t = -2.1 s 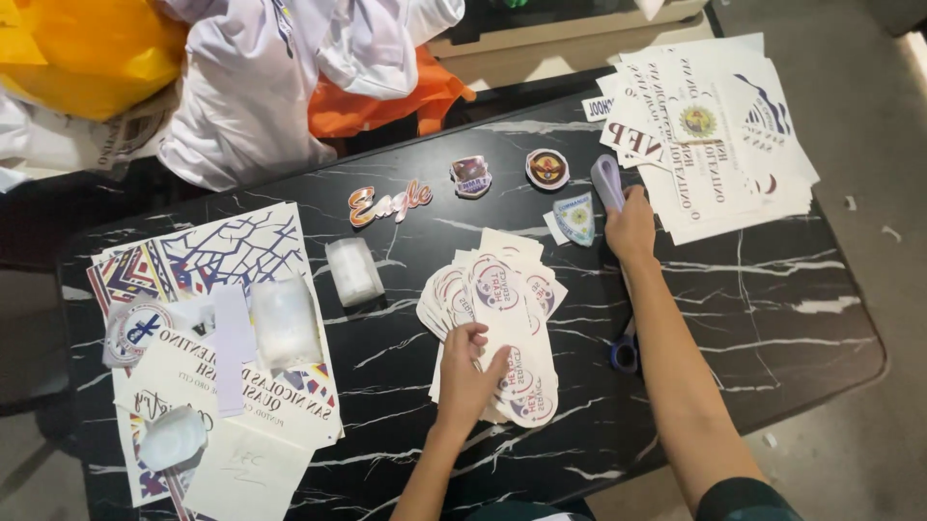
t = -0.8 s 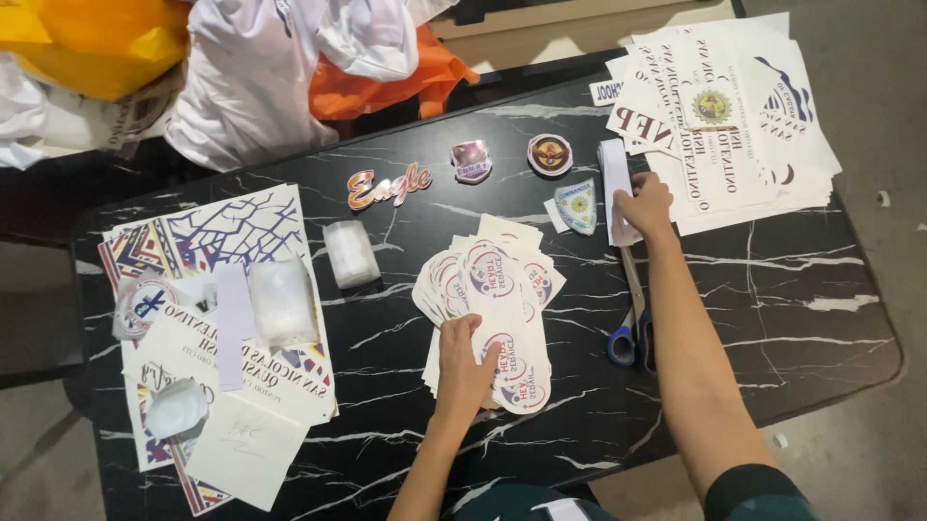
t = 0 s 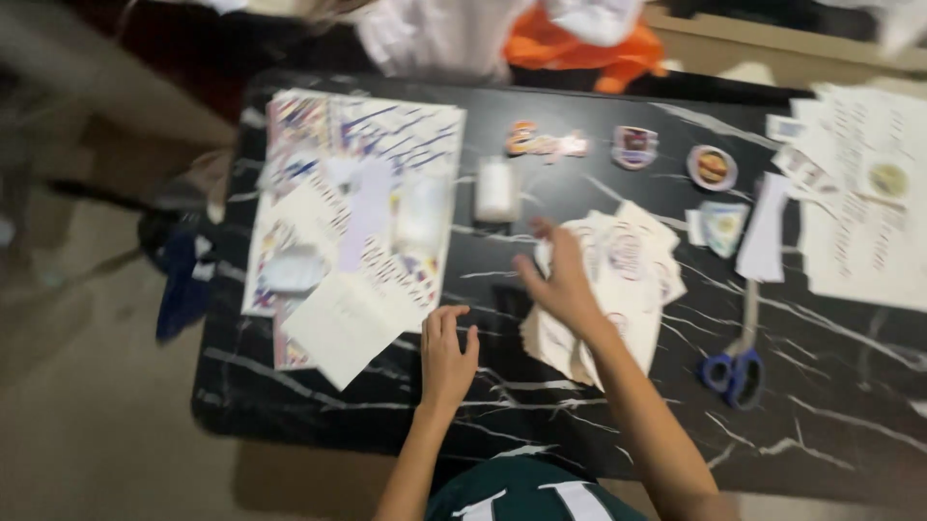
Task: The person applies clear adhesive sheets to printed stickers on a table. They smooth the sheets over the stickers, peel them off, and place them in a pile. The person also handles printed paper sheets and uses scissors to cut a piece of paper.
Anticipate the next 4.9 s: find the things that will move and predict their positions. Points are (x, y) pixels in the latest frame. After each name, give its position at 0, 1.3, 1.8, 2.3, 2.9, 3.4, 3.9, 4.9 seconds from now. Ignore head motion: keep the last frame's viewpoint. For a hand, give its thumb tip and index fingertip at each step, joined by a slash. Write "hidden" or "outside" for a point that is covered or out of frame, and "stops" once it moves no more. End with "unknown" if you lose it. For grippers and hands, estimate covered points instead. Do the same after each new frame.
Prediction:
stack of shield-shaped Commander stickers: (294, 269) (290, 263) (310, 259) (348, 324) (383, 291) (407, 303) (416, 299) (418, 306)
left hand: (475, 329)/(463, 311) (353, 355)/(322, 335) (304, 305)/(299, 305) (320, 271)/(384, 268) (386, 295)/(374, 245) (404, 322)/(436, 257) (426, 301)/(436, 274) (431, 320)/(440, 285)
right hand: (520, 260)/(537, 222) (307, 258)/(309, 236) (326, 237)/(328, 231) (351, 296)/(327, 282) (412, 308)/(423, 258) (436, 317)/(456, 290) (438, 290)/(458, 265) (472, 298)/(491, 263)

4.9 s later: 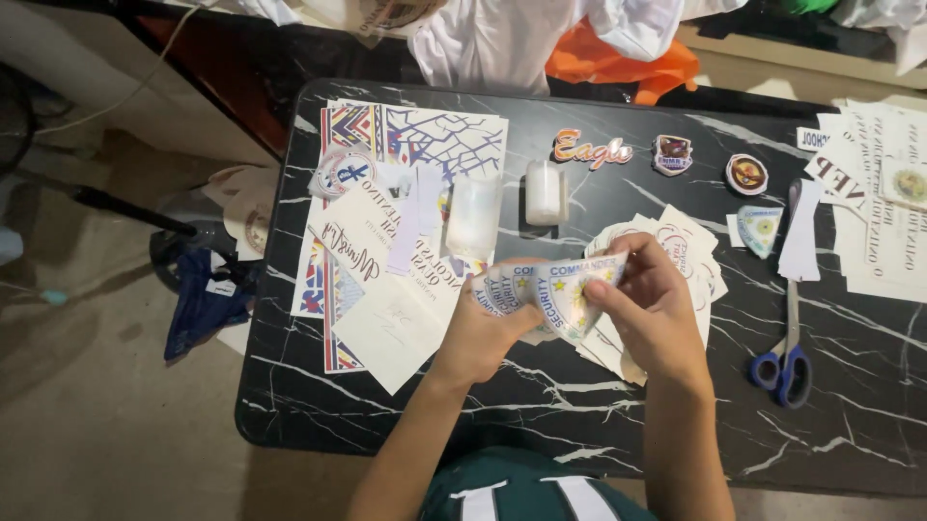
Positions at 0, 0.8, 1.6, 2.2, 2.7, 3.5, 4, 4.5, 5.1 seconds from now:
stack of shield-shaped Commander stickers: (547, 294) (551, 291) (531, 270) (533, 291) (628, 322) (638, 326) (703, 283) (766, 237) (745, 237)
left hand: (553, 309)/(558, 276) (558, 281)/(556, 263) (543, 274)/(548, 257) (553, 280)/(556, 261) (598, 314)/(632, 307) (645, 310)/(649, 294) (724, 270)/(716, 250) (770, 228)/(768, 214) (736, 224)/(751, 204)
right hand: (596, 287)/(612, 253) (634, 311)/(645, 286) (667, 257)/(671, 212) (663, 248)/(671, 234) (635, 328)/(649, 300) (625, 375)/(671, 283) (765, 304)/(748, 278) (789, 245)/(796, 229) (758, 244)/(789, 222)

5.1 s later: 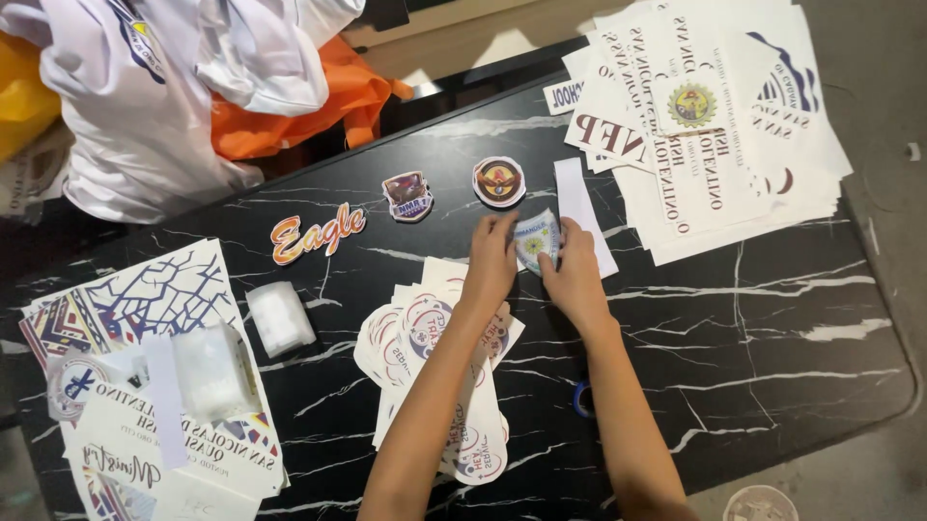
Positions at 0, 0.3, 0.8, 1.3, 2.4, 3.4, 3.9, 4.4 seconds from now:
stack of shield-shaped Commander stickers: (537, 242) (538, 241) (535, 235) (564, 242) stops
stack of translucent round-logo sheets: (78, 385) (78, 385) (78, 385) (78, 385) (78, 385) (72, 365) (77, 366) (29, 391)
left hand: (510, 243)/(515, 216) (513, 242)/(519, 218) (494, 271)/(489, 235) (307, 454)/(304, 432) (114, 382)/(57, 367) (118, 367)/(55, 374) (120, 370)/(52, 374) (85, 389)/(2, 393)
right hand: (540, 257)/(563, 218) (541, 254)/(555, 223) (537, 258)/(554, 224) (330, 388)/(323, 345) outside/(224, 508) (110, 365)/(75, 329) (123, 356)/(102, 326) (78, 382)/(67, 355)

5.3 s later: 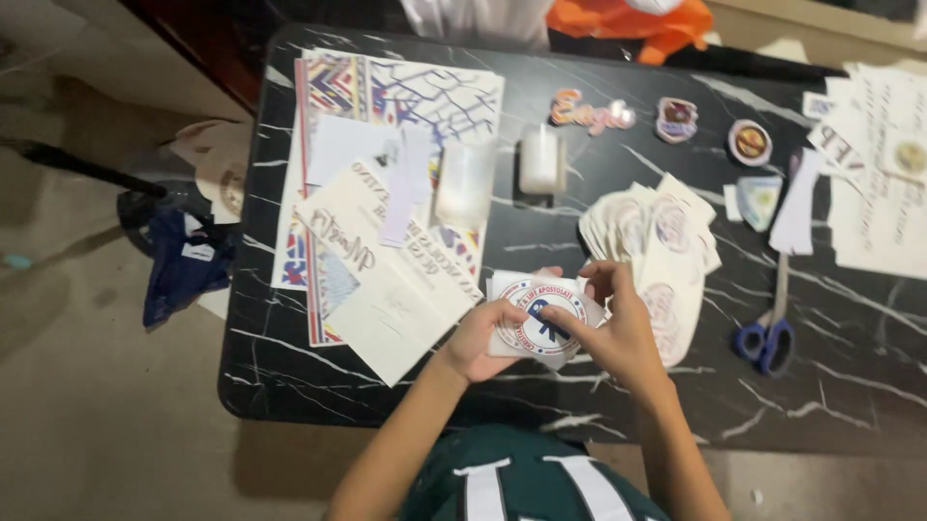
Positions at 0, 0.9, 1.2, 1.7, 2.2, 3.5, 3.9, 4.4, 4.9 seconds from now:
stack of translucent round-logo sheets: (540, 317) (589, 319) (625, 309) (673, 308) (683, 317) (635, 278) (628, 296) (626, 316) (668, 330)
left hand: (520, 316)/(558, 275) (566, 306)/(599, 284) (602, 314)/(632, 253) (644, 325)/(617, 237) (609, 334)/(619, 254) (598, 283)/(605, 266) (543, 252)/(606, 260) (590, 323)/(610, 300) (622, 333)/(637, 301)
right hand: (548, 315)/(587, 277) (683, 316)/(688, 302) (744, 334)/(734, 297) (669, 341)/(662, 311) (682, 345)/(694, 293) (637, 301)/(625, 274) (632, 309)/(630, 277) (659, 316)/(673, 301) (677, 347)/(684, 308)

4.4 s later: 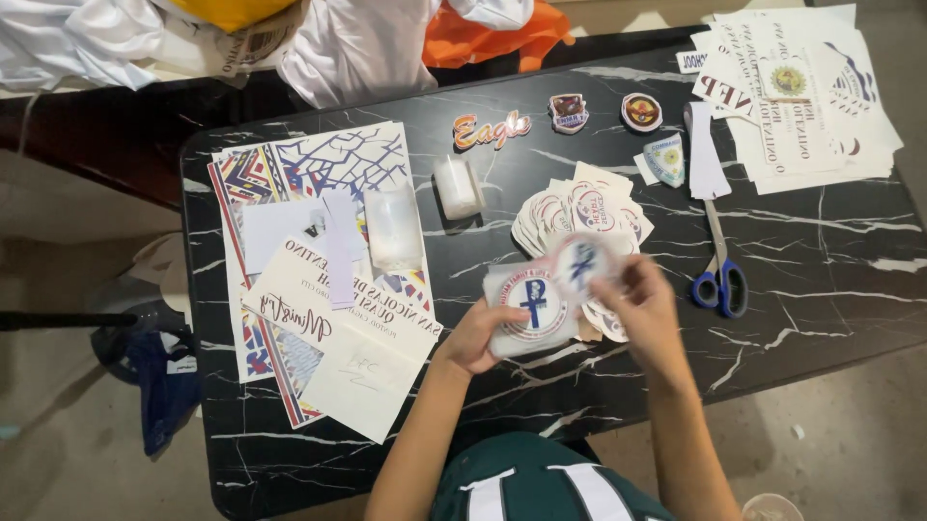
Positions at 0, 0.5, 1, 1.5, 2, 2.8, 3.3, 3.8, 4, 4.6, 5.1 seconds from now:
stack of translucent round-logo sheets: (539, 301) (567, 305) (585, 299) (596, 306) (597, 305) (606, 298) (594, 311) (603, 317) (601, 316) (597, 284) (627, 281)
left hand: (526, 315)/(540, 288) (555, 316)/(561, 281) (555, 332)/(568, 282) (563, 324)/(574, 259) (556, 336)/(583, 273) (568, 328)/(586, 267) (580, 331)/(595, 269) (588, 327)/(597, 280) (568, 325)/(588, 296) (563, 291)/(574, 280) (601, 287)/(608, 271)
right hand: (586, 288)/(597, 271) (601, 313)/(600, 275) (629, 288)/(640, 263) (689, 298)/(659, 274) (674, 290)/(667, 274) (672, 303)/(665, 281) (645, 316)/(631, 290) (657, 331)/(641, 305) (656, 322)/(640, 294) (656, 291)/(643, 262) (681, 284)/(673, 261)

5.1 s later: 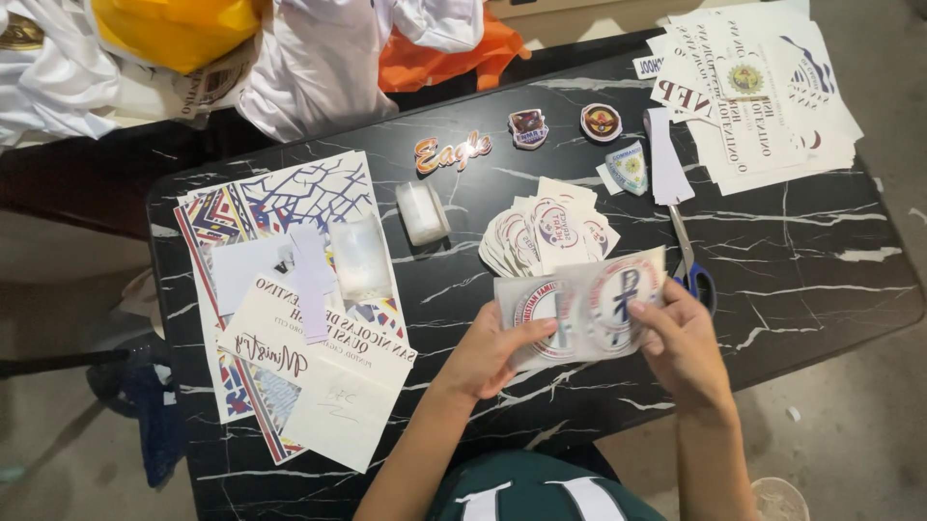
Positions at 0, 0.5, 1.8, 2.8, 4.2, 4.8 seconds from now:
stack of translucent round-logo sheets: (582, 310) (601, 315) (637, 315) (616, 316) (568, 168) (564, 161)
left hand: (551, 322)/(560, 303) (584, 324)/(588, 288) (637, 310)/(640, 292) (625, 318)/(632, 303) (565, 165)/(551, 156) (565, 164)/(535, 150)
right hand: (637, 308)/(631, 283) (648, 317)/(631, 292) (786, 330)/(758, 322) (634, 360)/(632, 258) (594, 158)/(594, 148) (586, 156)/(591, 134)

